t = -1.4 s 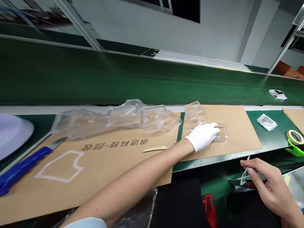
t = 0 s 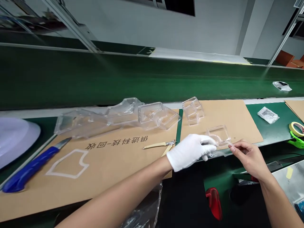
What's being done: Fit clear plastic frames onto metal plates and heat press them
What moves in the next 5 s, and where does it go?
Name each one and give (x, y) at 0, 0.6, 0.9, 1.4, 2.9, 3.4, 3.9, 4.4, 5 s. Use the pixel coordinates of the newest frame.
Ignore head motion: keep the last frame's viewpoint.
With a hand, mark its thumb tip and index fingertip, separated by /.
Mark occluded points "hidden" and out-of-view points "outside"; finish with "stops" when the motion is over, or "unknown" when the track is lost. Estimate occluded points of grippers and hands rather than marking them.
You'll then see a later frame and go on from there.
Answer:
thin white gasket frame: (220, 146) (218, 130) (217, 130) (217, 130) (217, 132) (219, 133) stops
left hand: (216, 148)/(216, 152) (214, 128)/(216, 130) (212, 124)/(213, 126) (214, 121)/(214, 123) (211, 120)/(212, 120) (212, 121)/(212, 126) (212, 126)/(212, 127) (211, 128)/(213, 127) (215, 129)/(215, 129)
right hand: (230, 148)/(229, 150) (226, 134)/(226, 137) (222, 134)/(225, 135) (221, 133)/(225, 135) (224, 126)/(224, 125) (223, 123)/(224, 127) (217, 126)/(219, 125) (216, 133)/(218, 123) (221, 133)/(220, 124)

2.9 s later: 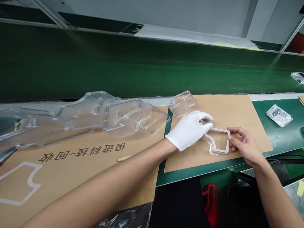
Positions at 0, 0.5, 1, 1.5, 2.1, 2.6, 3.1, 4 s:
left hand: (210, 124)/(211, 122) (210, 125)/(211, 131) (211, 132)/(211, 132) (210, 135)/(212, 131) (215, 137)/(215, 134) (215, 138)/(216, 133) (219, 141)/(216, 129) (220, 131)/(218, 135)
right hand: (226, 134)/(226, 130) (225, 129)/(226, 131) (217, 133)/(220, 129) (216, 142)/(219, 127) (222, 141)/(221, 127) (217, 142)/(220, 127) (230, 146)/(233, 133) (227, 131)/(227, 129)

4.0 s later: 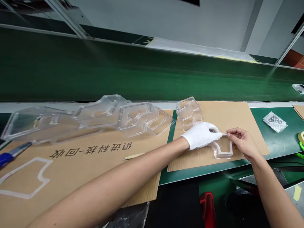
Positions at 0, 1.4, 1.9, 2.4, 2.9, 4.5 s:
dark metal plate with silver rim: (275, 122) (284, 128) (283, 127) outside outside outside
small clear plastic bag: (275, 122) (285, 128) (284, 127) outside outside hidden
left hand: (220, 135)/(218, 138) (269, 132)/(270, 128) (279, 123)/(272, 122) outside outside (129, 206)/(124, 204)
right hand: (227, 134)/(227, 133) (255, 182)/(247, 179) unknown

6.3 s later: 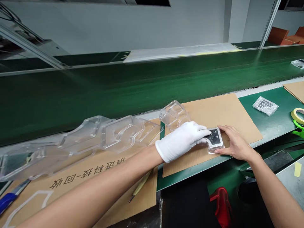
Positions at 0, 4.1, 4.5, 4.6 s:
right hand: (215, 152)/(216, 127) outside outside outside

